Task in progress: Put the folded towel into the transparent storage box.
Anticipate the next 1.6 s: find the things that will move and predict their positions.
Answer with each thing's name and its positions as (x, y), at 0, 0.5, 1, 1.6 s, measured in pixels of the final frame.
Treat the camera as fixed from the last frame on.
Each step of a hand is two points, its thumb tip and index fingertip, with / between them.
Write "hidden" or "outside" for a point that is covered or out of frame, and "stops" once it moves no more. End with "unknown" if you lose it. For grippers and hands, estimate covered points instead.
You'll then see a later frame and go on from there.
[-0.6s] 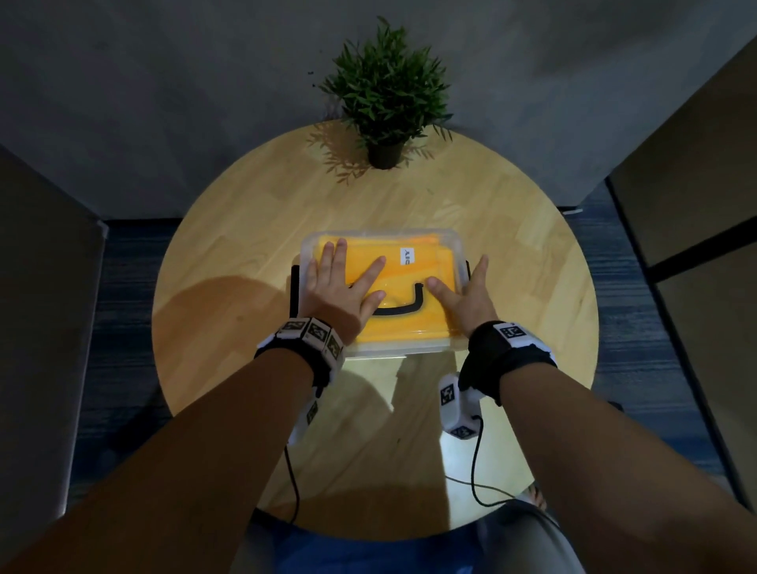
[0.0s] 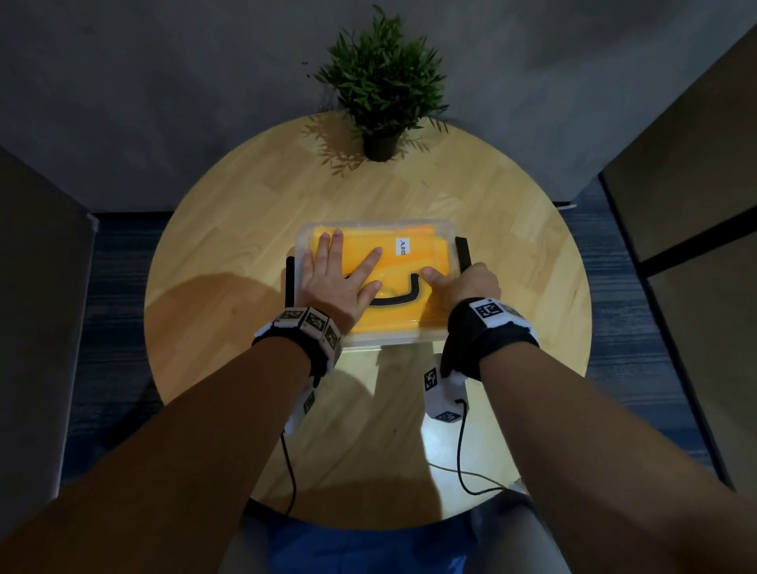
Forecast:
left hand: (376, 278)/(375, 243) (338, 261)/(339, 229) (345, 263)/(311, 304) (341, 262)/(287, 267)
right hand: (419, 266)/(459, 281) (382, 275)/(404, 236) (373, 276)/(396, 235) (322, 312)/(336, 252)

